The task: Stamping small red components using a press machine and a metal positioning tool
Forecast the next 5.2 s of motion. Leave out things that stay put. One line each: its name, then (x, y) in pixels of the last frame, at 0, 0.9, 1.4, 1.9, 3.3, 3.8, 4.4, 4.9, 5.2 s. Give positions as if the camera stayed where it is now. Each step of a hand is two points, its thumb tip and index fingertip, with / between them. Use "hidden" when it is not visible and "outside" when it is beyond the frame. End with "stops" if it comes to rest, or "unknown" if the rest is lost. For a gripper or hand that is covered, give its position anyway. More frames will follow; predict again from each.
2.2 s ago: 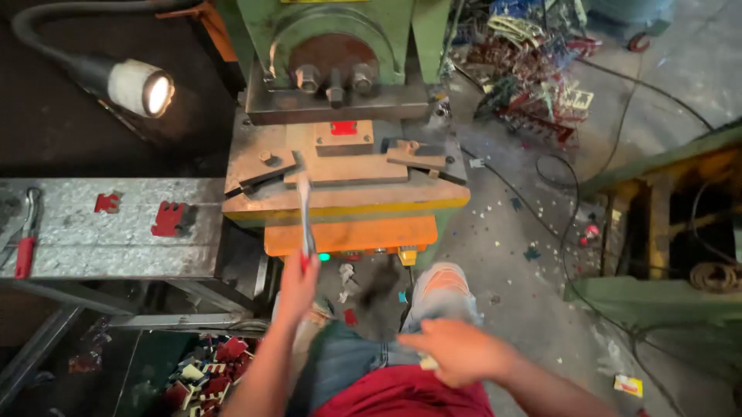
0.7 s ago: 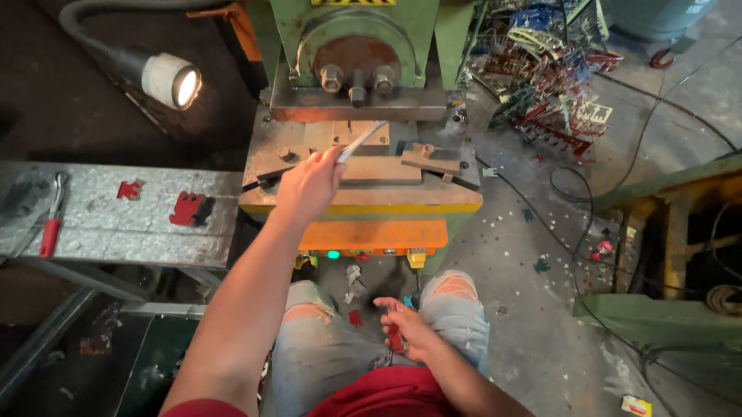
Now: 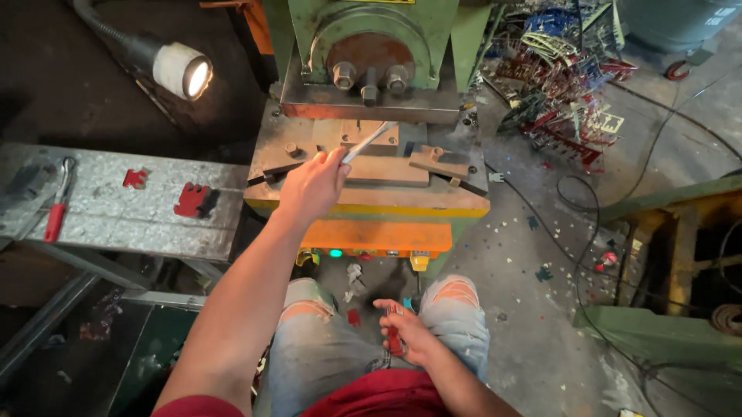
metal positioning tool with red grip: (361, 146) (269, 222) (214, 362) (381, 320) (335, 158) (346, 254) (355, 222) (361, 143) (336, 148)
stack of red notched plates: (394, 337) (393, 321) (397, 306) (414, 293) (406, 322) (441, 296) (387, 324) stops
red notched plate: hidden hidden (344, 285) (384, 250) (351, 129) stops
left hand: (344, 168)/(342, 156) (262, 243)/(275, 235) (207, 371)/(219, 360) (357, 352)/(373, 343) (331, 184)/(336, 184) (346, 291)/(341, 268) (346, 254)/(346, 235) (344, 168)/(342, 149) (321, 168)/(322, 165)
right hand: (385, 321)/(377, 303) (399, 309)/(386, 289) (408, 291)/(397, 271) (424, 274)/(415, 248) (400, 339)/(400, 298) (457, 284)/(439, 256) (380, 337)/(373, 326) stops

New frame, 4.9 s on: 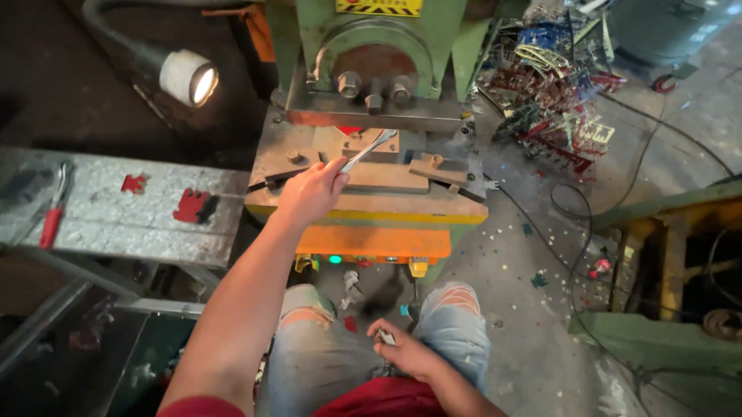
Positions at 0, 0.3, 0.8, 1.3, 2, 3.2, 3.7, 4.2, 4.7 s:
metal positioning tool with red grip: (361, 154) (336, 159) (264, 253) (208, 366) (347, 225) (331, 250) (354, 248) (362, 160) (352, 174)
stack of red notched plates: (386, 337) (386, 336) (417, 323) (407, 298) (407, 317) (387, 328) (390, 324) (390, 327) (391, 336)
red notched plate: (349, 130) (349, 130) (273, 196) hidden hidden hidden hidden hidden hidden
red notched plate: hidden hidden hidden (409, 287) (367, 179) (371, 134) stops
left hand: (343, 178)/(342, 160) (321, 178)/(321, 175) (257, 281)/(272, 276) (203, 372)/(220, 364) (335, 256)/(338, 252) (337, 280)/(332, 265) (352, 282)/(348, 257) (347, 182)/(348, 165) (344, 195)/(346, 192)
right hand: (377, 350)/(371, 338) (376, 347)/(371, 333) (426, 316)/(416, 292) (419, 283)/(408, 260) (412, 290)/(406, 281) (374, 330)/(371, 323) (379, 328)/(376, 320) (380, 328)/(377, 321) (380, 335)/(373, 321)

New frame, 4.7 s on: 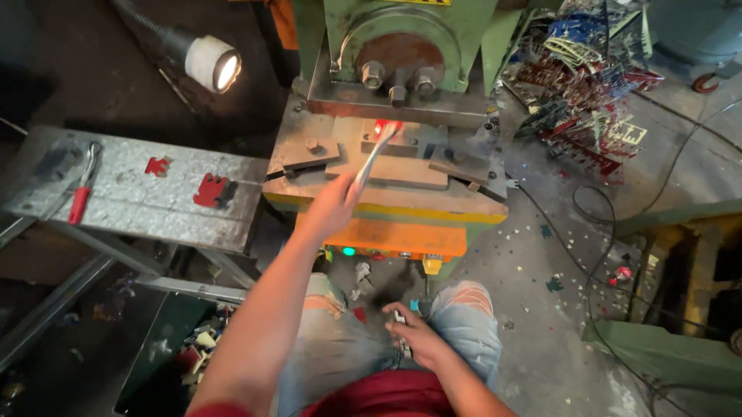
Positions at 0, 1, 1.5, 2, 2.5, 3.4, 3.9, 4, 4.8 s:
metal positioning tool with red grip: (368, 166) (334, 293) (398, 318) (400, 285) (432, 258) (395, 277) (399, 256) (377, 210) (374, 150)
stack of red notched plates: (401, 329) (407, 288) (441, 294) (424, 316) (410, 330) stops
red notched plate: hidden (409, 278) (441, 269) (434, 240) (472, 226) (419, 250) (433, 208) (391, 162) (392, 133)
left hand: (359, 187)/(361, 184) (308, 328)/(318, 341) (381, 359)/(381, 324) (386, 326)/(383, 296) (413, 286)/(411, 265) (381, 302)/(378, 286) (385, 286)/(385, 261) (371, 243)/(366, 224) (364, 168)/(360, 171)
right hand: (390, 328)/(384, 313) (421, 276)/(406, 256) (456, 277)/(445, 252) (440, 299)/(427, 283) (413, 317)/(404, 312) stops

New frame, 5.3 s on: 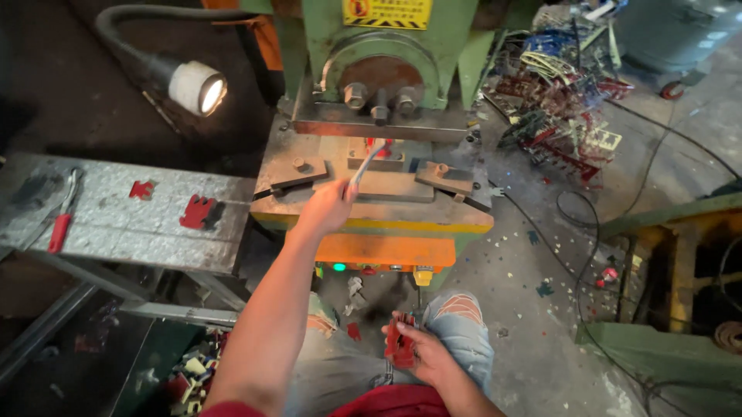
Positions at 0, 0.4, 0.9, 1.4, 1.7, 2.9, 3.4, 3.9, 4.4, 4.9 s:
metal positioning tool with red grip: (361, 170) (452, 291) (602, 198) (424, 311) (392, 293) (349, 167) (356, 232) (366, 246) (373, 162) (364, 161)
stack of red notched plates: (400, 342) (398, 347) (423, 333) (449, 319) (465, 304) hidden hidden hidden (388, 348) (385, 346)
red notched plate: (377, 147) (507, 280) hidden hidden hidden hidden hidden hidden hidden hidden
red notched plate: hidden hidden hidden (464, 302) (432, 240) (371, 140) stops
left hand: (353, 190)/(350, 189) (422, 304)/(427, 293) (578, 235)/(569, 217) (400, 341)/(409, 320) (372, 334)/(378, 311) (346, 187)/(346, 185) (346, 264)/(351, 252) (356, 277)/(358, 259) (354, 188)/(352, 170) (345, 183)/(341, 169)
right hand: (402, 328)/(395, 315) (398, 328)/(392, 326) (406, 322)/(400, 315) (472, 303)/(464, 287) (484, 278)/(475, 267) unknown

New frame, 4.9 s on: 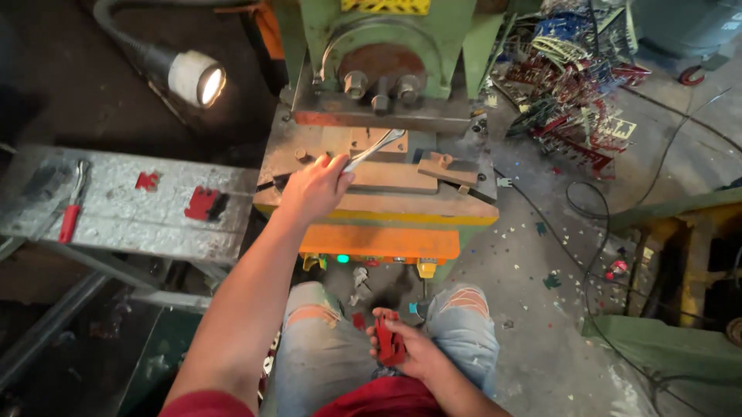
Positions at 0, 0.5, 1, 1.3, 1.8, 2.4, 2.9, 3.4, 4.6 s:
metal positioning tool with red grip: (368, 153) (363, 154) (328, 183) (169, 366) (362, 324) (359, 159) (339, 194) (355, 249) (361, 151)
stack of red notched plates: (388, 339) (387, 342) (392, 331) (425, 316) (409, 293) (386, 349) (395, 335) (396, 328) (397, 349)
red notched plate: (372, 131) (372, 131) (348, 146) hidden hidden hidden hidden hidden hidden
red notched plate: hidden hidden hidden (422, 305) (393, 276) (376, 138) (368, 131) (368, 131) hidden
left hand: (348, 175)/(344, 161) (346, 176)/(340, 168) (316, 207)/(323, 209) (217, 374)/(217, 374) (338, 370)/(342, 343) (347, 179)/(349, 181) (345, 228)/(344, 222) (355, 284)/(352, 262) (344, 169)/(341, 158)
right hand: (389, 323)/(377, 312) (384, 321)/(375, 312) (398, 317)/(386, 304) (442, 298)/(427, 280) (415, 273)/(404, 251) (378, 357)/(375, 349) (389, 352)/(385, 312) (389, 340)/(383, 304) (402, 353)/(389, 348)

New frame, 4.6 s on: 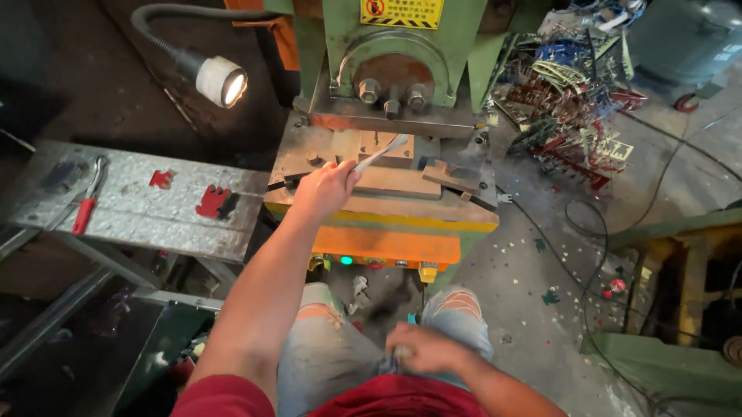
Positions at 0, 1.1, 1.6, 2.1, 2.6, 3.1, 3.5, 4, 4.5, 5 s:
metal positioning tool with red grip: (373, 156) (336, 166) (336, 157) (368, 223) (402, 295) (381, 155) (380, 157) (383, 161) (369, 261) (379, 240)
stack of red notched plates: (400, 353) (414, 325) (409, 326) (447, 287) (455, 286) (411, 325) (413, 327) (414, 339) (411, 338) (406, 328)
red notched plate: hidden hidden hidden (449, 278) (432, 245) (401, 137) (403, 140) (401, 138) (401, 138) hidden
left hand: (356, 173)/(354, 162) (326, 196)/(322, 184) (331, 182)/(344, 180) (262, 383)/(245, 377) (379, 343)/(383, 316) (368, 179)/(369, 180) (365, 177)/(365, 181) (375, 183)/(378, 185) (366, 302)/(366, 273) (370, 270)/(374, 252)
right hand: (404, 357)/(392, 352) (423, 318)/(408, 296) (420, 315)/(403, 296) (471, 274)/(452, 253) (469, 268)/(459, 249) (402, 329)/(398, 316) (401, 327)/(398, 317) (405, 327)/(401, 318) (399, 322)/(395, 315) (394, 334)/(390, 322)

